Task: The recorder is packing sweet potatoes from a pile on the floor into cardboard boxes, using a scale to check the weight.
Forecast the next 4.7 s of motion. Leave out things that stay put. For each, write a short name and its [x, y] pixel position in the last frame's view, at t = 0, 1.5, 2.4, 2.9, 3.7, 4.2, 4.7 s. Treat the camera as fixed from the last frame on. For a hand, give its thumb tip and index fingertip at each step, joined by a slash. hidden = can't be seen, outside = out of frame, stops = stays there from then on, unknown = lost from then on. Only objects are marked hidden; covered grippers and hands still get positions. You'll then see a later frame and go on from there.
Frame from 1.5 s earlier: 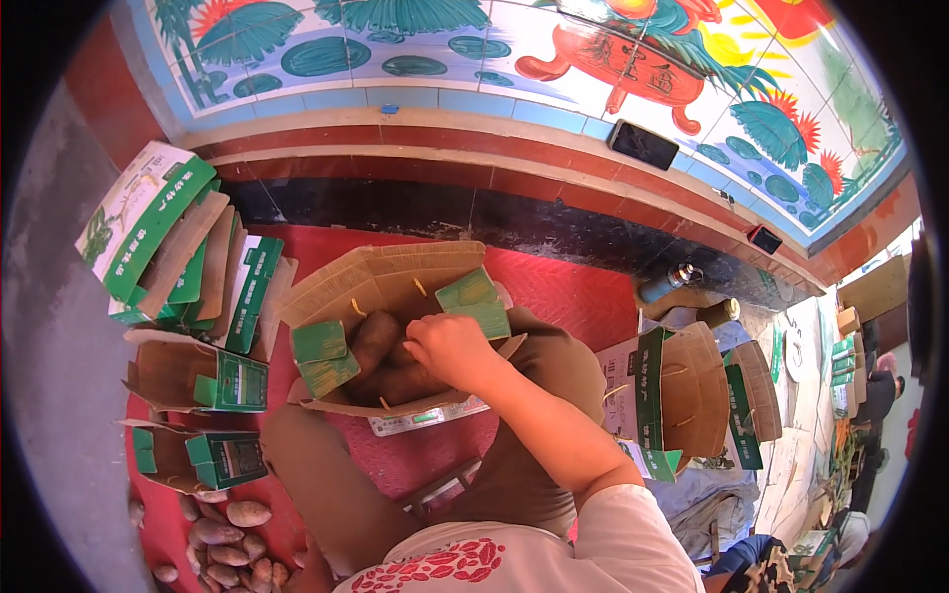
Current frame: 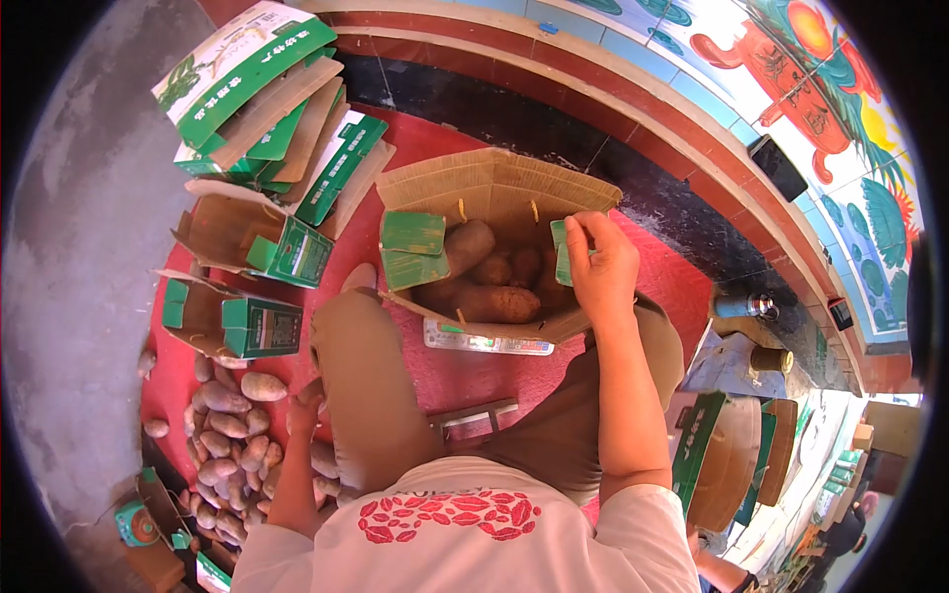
green and white cardboard box with yellow handles: [497, 249] [528, 250] [508, 253] [484, 259] [468, 244] [490, 252] [485, 249]
reddish sweet potato: [526, 264] [526, 264] [526, 264] [526, 264] hidden hidden [500, 254]
left hand: [323, 396]/[301, 396] [465, 272]/[436, 232] [410, 241]/[406, 228] [384, 248]/[383, 238] [405, 276]/[397, 259] [436, 338]/[432, 297] [433, 335]/[422, 319]
right hand: [572, 225]/[577, 226] [634, 241]/[636, 245] [616, 238]/[618, 242] [567, 229]/[571, 230] [482, 249]/[494, 226] [483, 243]/[494, 225] [466, 234]/[485, 234]

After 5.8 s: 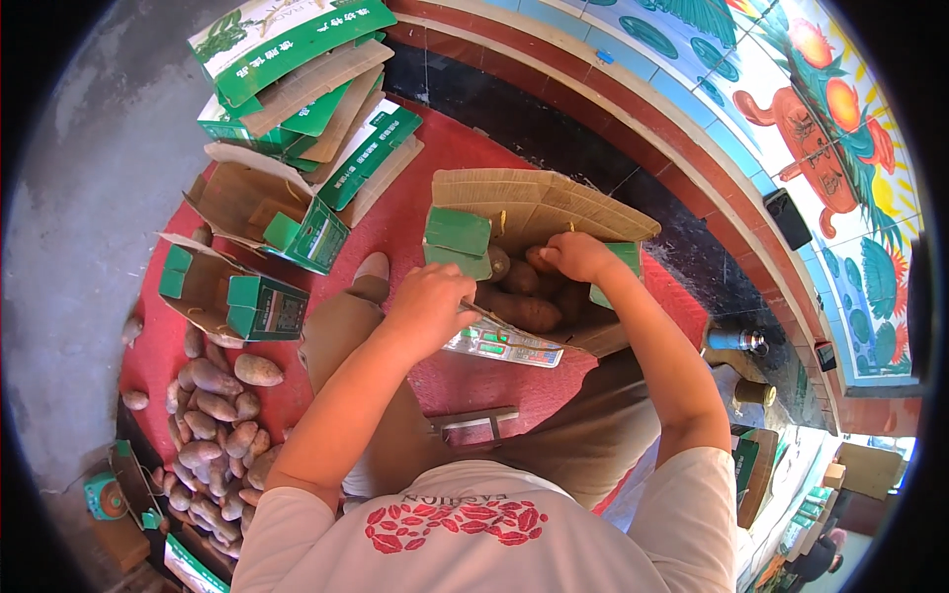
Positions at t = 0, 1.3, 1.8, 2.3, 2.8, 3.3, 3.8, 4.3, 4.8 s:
green and white cardboard box with yellow handles: [534, 264] [534, 261] [541, 245] [557, 248] [557, 249] [558, 249] [555, 249] [538, 253] [555, 293]
green and white cardboard box: hidden [723, 454] [723, 454] [723, 454] [698, 437] [719, 383] [707, 294] stops
left hand: [474, 319]/[466, 307] [486, 310]/[484, 293] [490, 297]/[485, 283] [490, 289]/[480, 277] [484, 289]/[478, 276] [483, 285]/[477, 272] [476, 288]/[471, 274] [489, 311]/[491, 301] [496, 325]/[493, 328]
right hand: [543, 251]/[557, 257] [623, 292]/[632, 277] [591, 209]/[601, 180] [715, 329]/[736, 311] [699, 451]/[711, 450] [728, 394]/[733, 395] [696, 319]/[701, 313] [588, 199]/[597, 187] [621, 262]/[620, 260]

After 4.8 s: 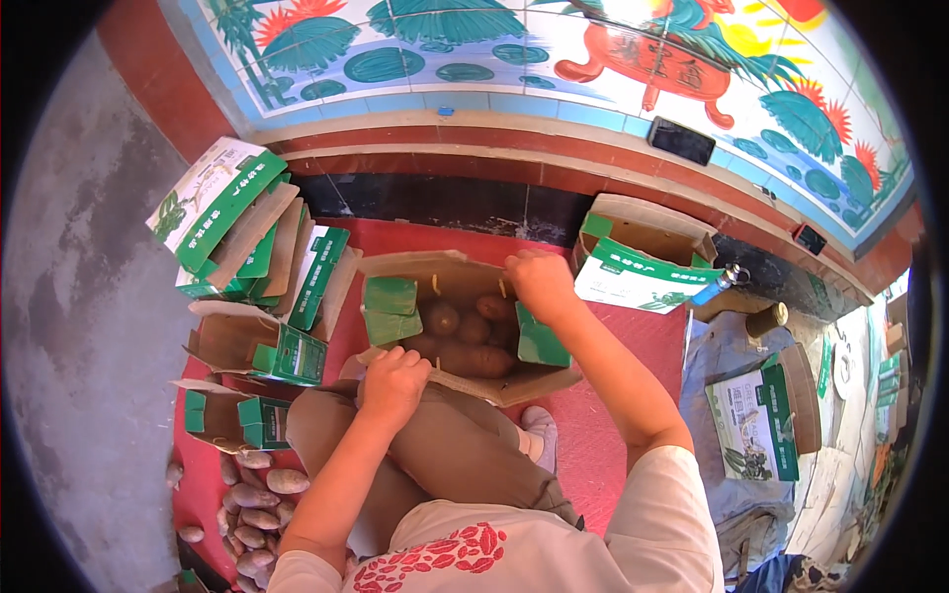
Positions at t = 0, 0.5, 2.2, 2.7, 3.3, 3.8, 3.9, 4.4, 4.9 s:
green and white cardboard box with yellow handles: [463, 329] [636, 404] hidden hidden hidden hidden hidden hidden hidden
green and white cardboard box: [764, 418] [764, 418] [708, 395] [552, 310] [405, 318] [402, 331] [400, 331] [398, 326] [401, 322]
left hand: [426, 374]/[422, 376] [582, 440]/[579, 439] outside outside [398, 464]/[390, 442] [347, 331]/[309, 299] [348, 328]/[311, 298] [386, 328]/[353, 301] [418, 342]/[386, 304]
right hand: [520, 277]/[519, 275] [713, 387]/[719, 397] [749, 406]/[758, 400] [634, 329]/[634, 321] [465, 297]/[464, 292] [464, 320]/[461, 315] [463, 321]/[459, 315] [467, 338]/[466, 334] [464, 335]/[464, 332]

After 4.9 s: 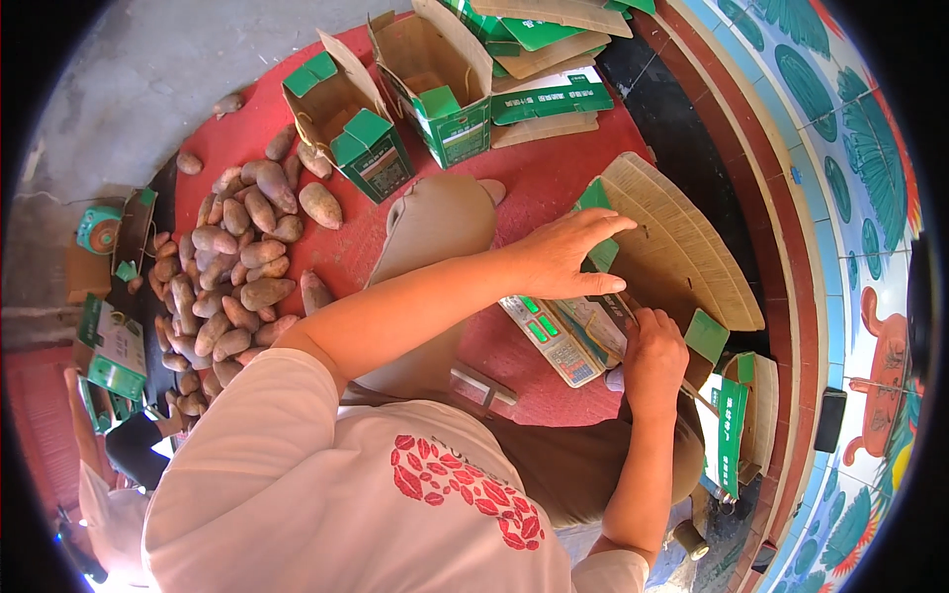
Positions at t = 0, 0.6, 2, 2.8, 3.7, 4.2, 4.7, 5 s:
green and white cardboard box: [652, 282] [651, 285] [666, 291] [668, 290] [657, 285] [672, 286] stops
left hand: [618, 292]/[632, 227] [627, 301]/[646, 236] [360, 224]/[349, 206] [336, 325]/[332, 299] [338, 314]/[339, 290] [364, 267]/[349, 245] [367, 248]/[361, 234] [359, 238]/[353, 219]
right hand: [637, 325]/[641, 325] [645, 330]/[648, 326] [617, 316]/[639, 309] [716, 333]/[722, 335] [728, 349]/[728, 357] [729, 351]/[728, 357] [718, 339]/[719, 346] [726, 350]/[729, 354]

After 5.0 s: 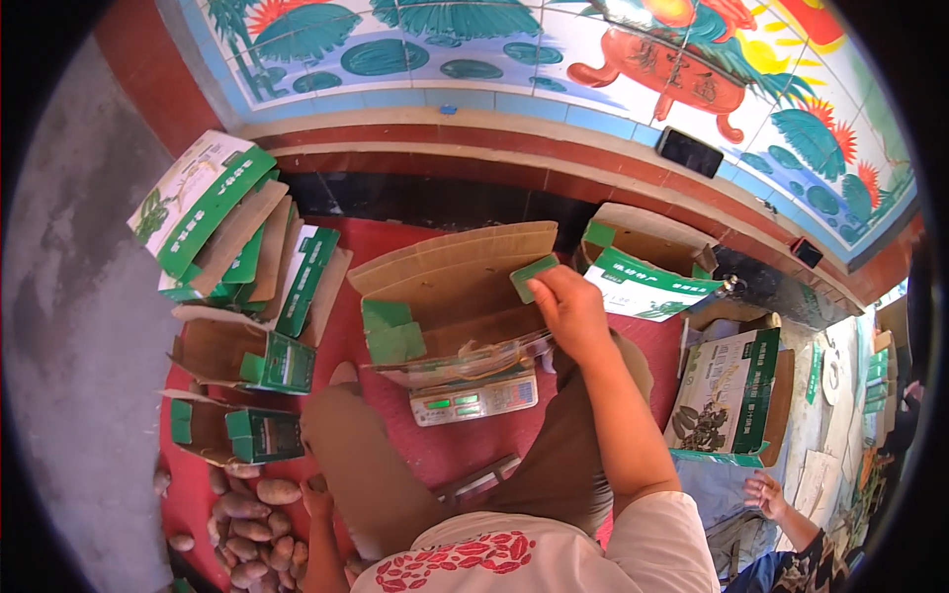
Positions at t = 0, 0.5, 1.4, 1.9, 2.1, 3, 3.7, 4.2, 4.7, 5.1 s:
green and white cardboard box: [452, 308] [477, 311] [478, 301] [475, 301] [474, 305] [474, 320] [465, 325] [464, 323] [465, 324] [475, 319]
large purplish sweet potato: hidden [246, 390] [467, 323] [472, 328] hidden hidden hidden hidden hidden hidden
left hand: [328, 481]/[313, 474] [260, 417]/[217, 399] [470, 346]/[458, 302] [468, 341]/[468, 317] [472, 333]/[467, 326] [413, 366]/[400, 361] [434, 361]/[414, 349] [327, 452]/[322, 449] [416, 546]/[397, 536] [423, 505]/[405, 481]
right hand: [535, 286]/[542, 283] [518, 346]/[530, 323] [515, 341]/[514, 340] [514, 343]/[514, 340] [520, 344]/[517, 343] [536, 339]/[541, 333] [542, 341]/[543, 328] [527, 343]/[531, 325] [527, 302]/[533, 302] [532, 295]/[538, 295]

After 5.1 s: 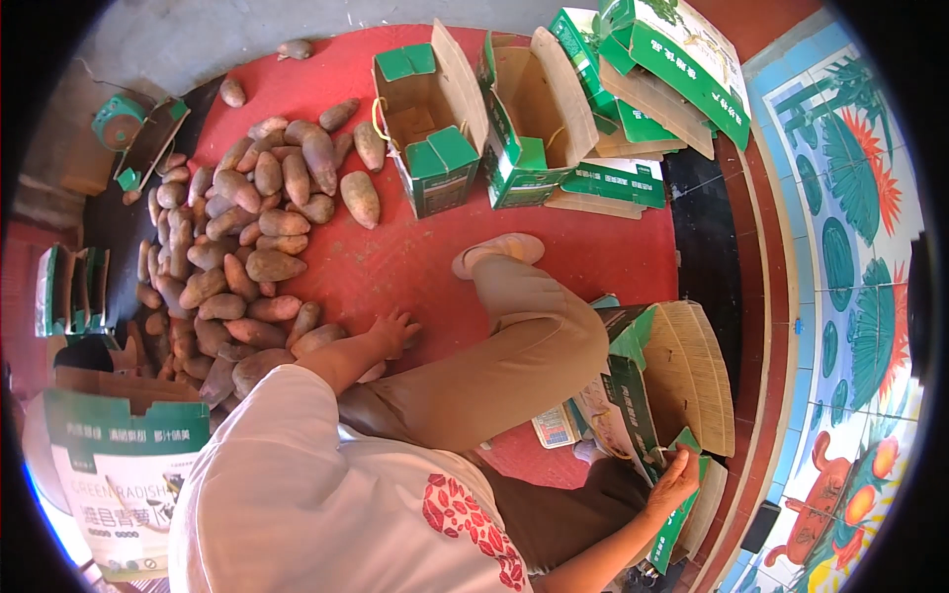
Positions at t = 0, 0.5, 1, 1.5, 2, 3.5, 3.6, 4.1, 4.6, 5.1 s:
large brown sweet potato: [400, 335] [376, 318] [352, 300] [383, 307] [653, 315] hidden hidden hidden hidden hidden
left hand: [401, 354]/[419, 325] [401, 340]/[412, 329] [372, 336]/[385, 314] [376, 317]/[373, 276] [590, 286]/[592, 224] [503, 243]/[505, 235] [456, 254]/[454, 251] [361, 316]/[354, 283] [343, 310]/[334, 273] [354, 329]/[344, 296]
right hand: [691, 451]/[682, 446] [686, 448]/[678, 447] [684, 445]/[677, 444] [669, 442]/[668, 444] [640, 442]/[651, 438] [648, 439]/[657, 445] [647, 441]/[657, 445] [648, 438]/[659, 443] [653, 435]/[663, 438] [658, 438]/[666, 441]

